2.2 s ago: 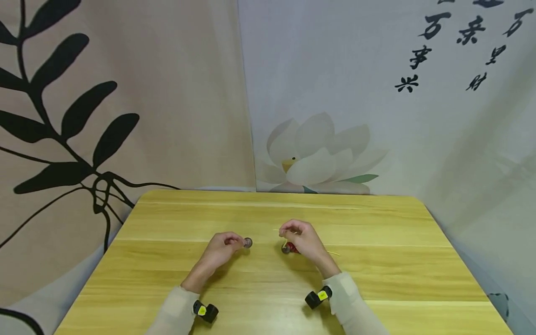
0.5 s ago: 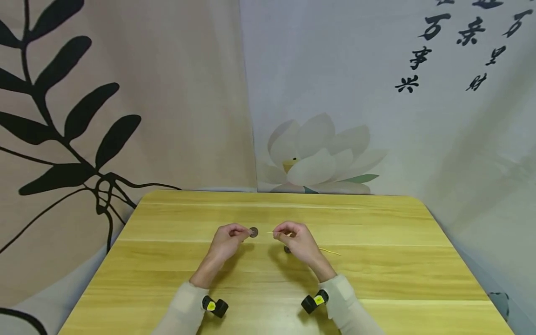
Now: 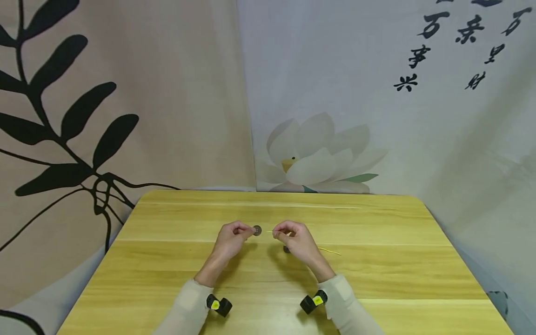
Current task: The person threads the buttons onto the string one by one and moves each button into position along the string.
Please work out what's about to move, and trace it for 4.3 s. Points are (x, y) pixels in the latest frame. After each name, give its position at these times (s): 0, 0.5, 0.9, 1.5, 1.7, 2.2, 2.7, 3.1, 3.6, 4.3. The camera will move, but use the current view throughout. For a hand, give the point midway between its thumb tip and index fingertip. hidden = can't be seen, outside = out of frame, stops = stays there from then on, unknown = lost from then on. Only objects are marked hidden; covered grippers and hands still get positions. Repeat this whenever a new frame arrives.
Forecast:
dark round button: (257, 231) (262, 232) (265, 232) (268, 232) (268, 233) (268, 233) (270, 234) stops
left hand: (249, 231) (254, 232) (256, 232) (260, 233) stops

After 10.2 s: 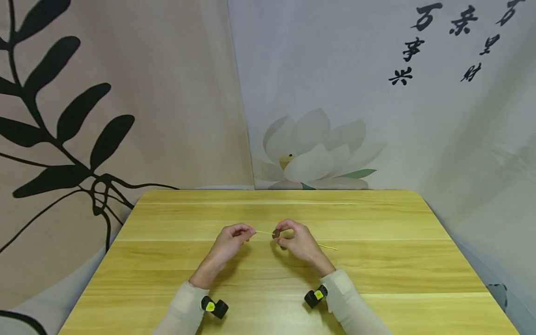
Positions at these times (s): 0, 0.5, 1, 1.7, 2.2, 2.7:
left hand: (249, 232) (247, 232) (247, 231) (246, 232) (240, 236) (238, 239)

